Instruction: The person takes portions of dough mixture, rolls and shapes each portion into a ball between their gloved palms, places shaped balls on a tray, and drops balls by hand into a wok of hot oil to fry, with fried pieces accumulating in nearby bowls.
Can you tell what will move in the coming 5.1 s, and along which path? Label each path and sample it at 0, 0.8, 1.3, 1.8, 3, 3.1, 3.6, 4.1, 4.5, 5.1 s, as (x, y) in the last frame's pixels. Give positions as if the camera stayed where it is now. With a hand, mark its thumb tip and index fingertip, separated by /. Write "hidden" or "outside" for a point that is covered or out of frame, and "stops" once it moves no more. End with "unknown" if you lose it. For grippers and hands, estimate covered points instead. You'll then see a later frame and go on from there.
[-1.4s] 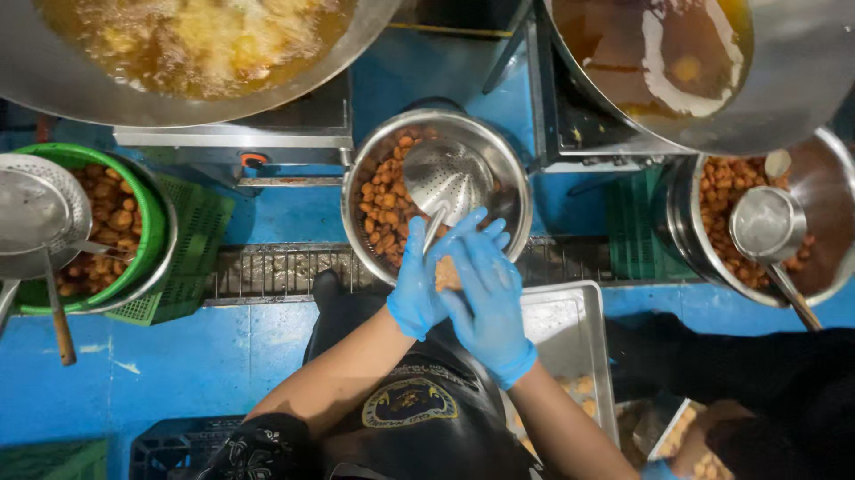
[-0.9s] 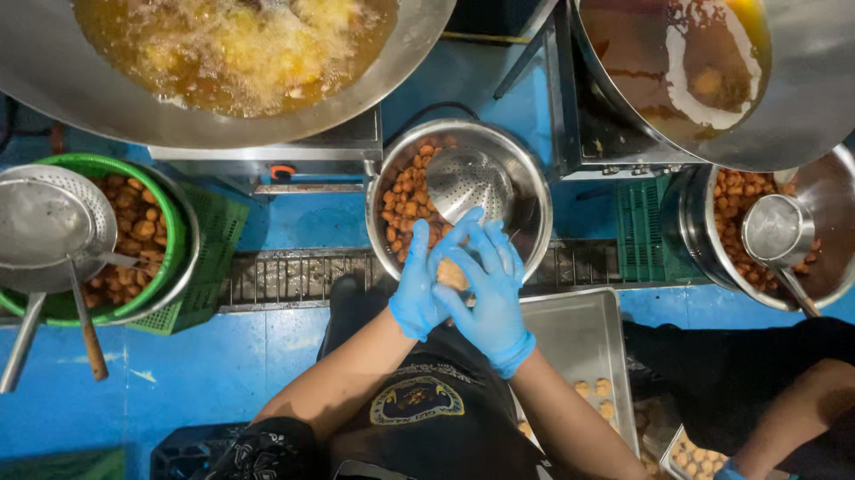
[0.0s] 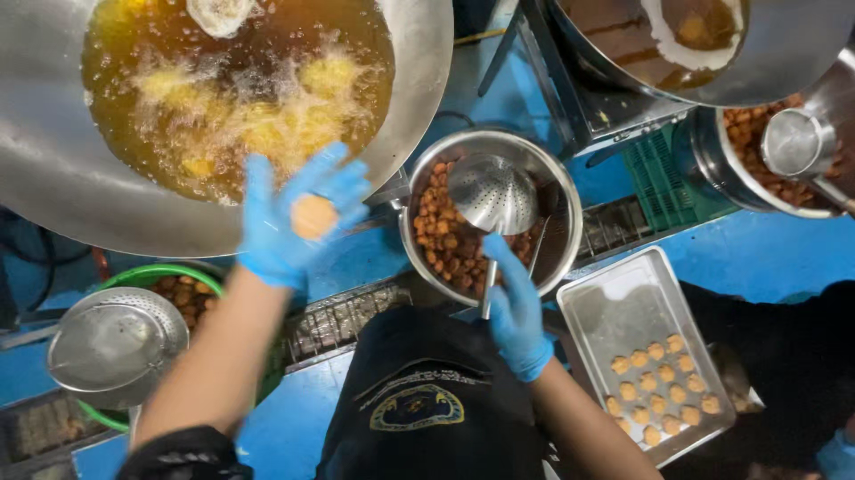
tan dough ball: (620, 364) (620, 364) (620, 364) (616, 378) (618, 318) (621, 309) (627, 294) (582, 279) (537, 277) (454, 291)
left hand: (254, 159)/(339, 156) (91, 82)/(58, 70) (484, 309)/(484, 291) (425, 325)/(411, 334) (565, 305)/(563, 317) (576, 286)/(583, 303) (614, 248)/(644, 244) (539, 239)/(584, 219) (511, 226)/(566, 220) (442, 227)/(508, 238)
right hand: (490, 290)/(492, 249) (550, 334)/(538, 336) (586, 377)/(596, 376) (613, 360)/(623, 380) (620, 306)/(612, 299) (619, 305)/(612, 293) (622, 311)/(637, 275) (596, 302)/(615, 248) (542, 292)/(543, 254) (440, 317)/(467, 262)

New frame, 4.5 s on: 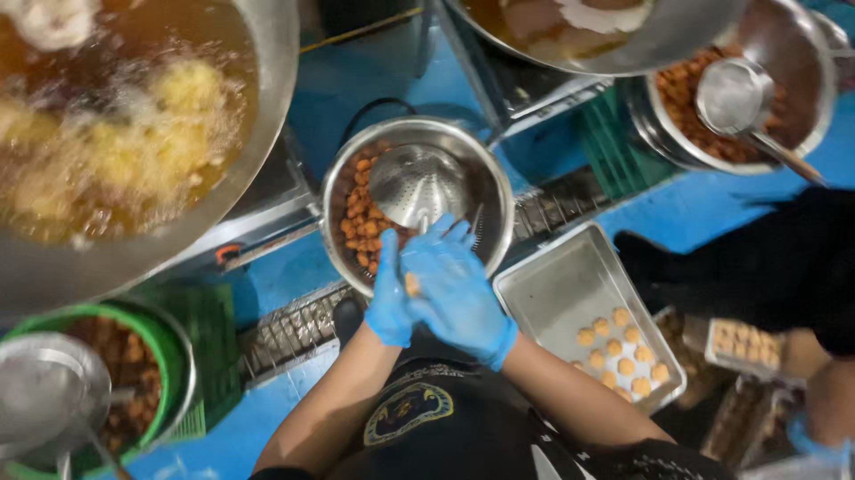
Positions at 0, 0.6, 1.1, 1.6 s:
tan dough ball: (414, 284) (329, 309) (372, 287) (301, 287)
left hand: (383, 234)/(447, 218) (316, 241)/(387, 245) (306, 246)/(351, 211) (284, 241)/(335, 220)
right hand: (414, 300)/(411, 261) (310, 340)/(330, 280) (400, 258)/(361, 247) (296, 297)/(298, 252)

